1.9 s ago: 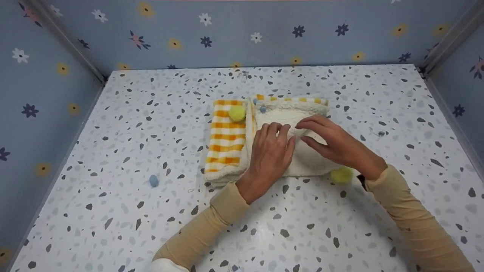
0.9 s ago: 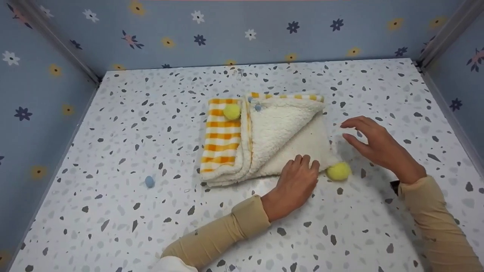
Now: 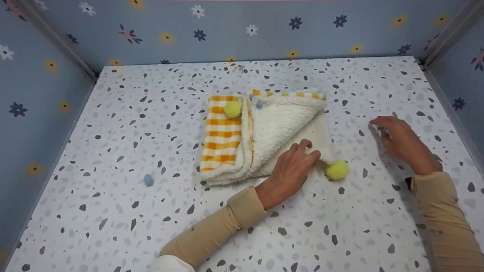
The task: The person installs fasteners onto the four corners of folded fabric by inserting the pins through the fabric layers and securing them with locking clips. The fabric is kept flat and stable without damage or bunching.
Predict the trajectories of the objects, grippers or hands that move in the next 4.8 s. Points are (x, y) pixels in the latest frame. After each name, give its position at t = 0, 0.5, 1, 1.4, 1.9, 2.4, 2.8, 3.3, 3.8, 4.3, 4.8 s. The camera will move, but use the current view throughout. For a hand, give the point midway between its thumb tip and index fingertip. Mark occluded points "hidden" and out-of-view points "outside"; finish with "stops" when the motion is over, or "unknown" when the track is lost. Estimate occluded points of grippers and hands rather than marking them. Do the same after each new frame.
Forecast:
small fastener pin: hidden hidden hidden (371, 130) (348, 135) (330, 141) (327, 144) (317, 144) (312, 142) hidden hidden
left hand: (303, 154) (301, 150) (298, 141) (301, 136) (298, 143) (298, 136) (299, 131) (295, 134) (296, 128) (299, 128) (301, 137)
right hand: (371, 124) (373, 129) (372, 130) (365, 129) (341, 133) (325, 139) (319, 143) (313, 144) (307, 141) (304, 132) (307, 130)

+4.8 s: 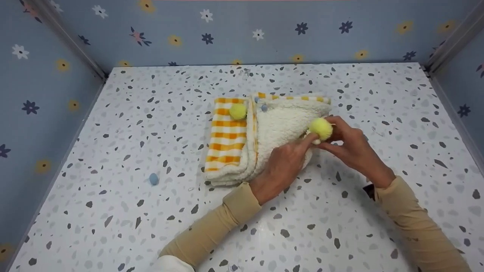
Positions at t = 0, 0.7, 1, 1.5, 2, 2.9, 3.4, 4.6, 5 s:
small blue locking clip: (154, 179) (154, 179) (154, 179) (154, 179) (154, 179) hidden hidden hidden (228, 133)
left hand: (306, 140) (309, 145) (297, 145) (255, 141) (222, 137) (171, 150) (161, 161) (191, 139) (226, 127)
right hand: (311, 133) (313, 138) (313, 139) (314, 142) (313, 145) stops

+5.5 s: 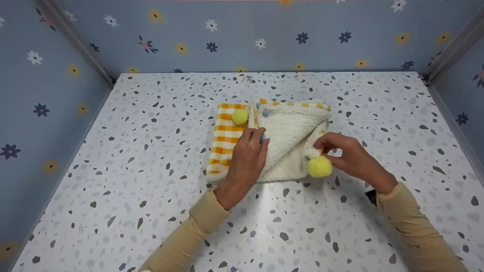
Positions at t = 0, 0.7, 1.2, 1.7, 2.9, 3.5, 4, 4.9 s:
small blue locking clip: (262, 138) (296, 141) (302, 145) (303, 144) (313, 152) (322, 163) (330, 172) (332, 174)
left hand: (262, 132) (296, 137) (300, 138) (299, 138) (312, 147) (325, 162) (327, 182) (285, 135)
right hand: (311, 151) (310, 148) (310, 149) (310, 149) (316, 154) (327, 163) (332, 170) (307, 131)

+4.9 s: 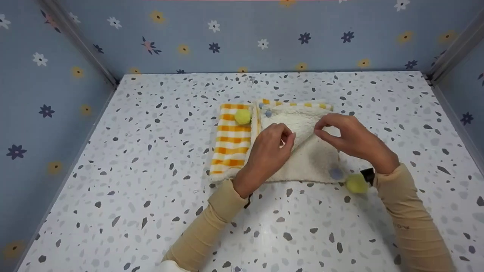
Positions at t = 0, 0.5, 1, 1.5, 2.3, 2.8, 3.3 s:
left hand: (288, 135) (259, 118) (256, 119) (271, 119) (305, 140) (322, 153) (326, 177)
right hand: (310, 131) (293, 116) (280, 108) (284, 112) (304, 123) (322, 143) (329, 159)

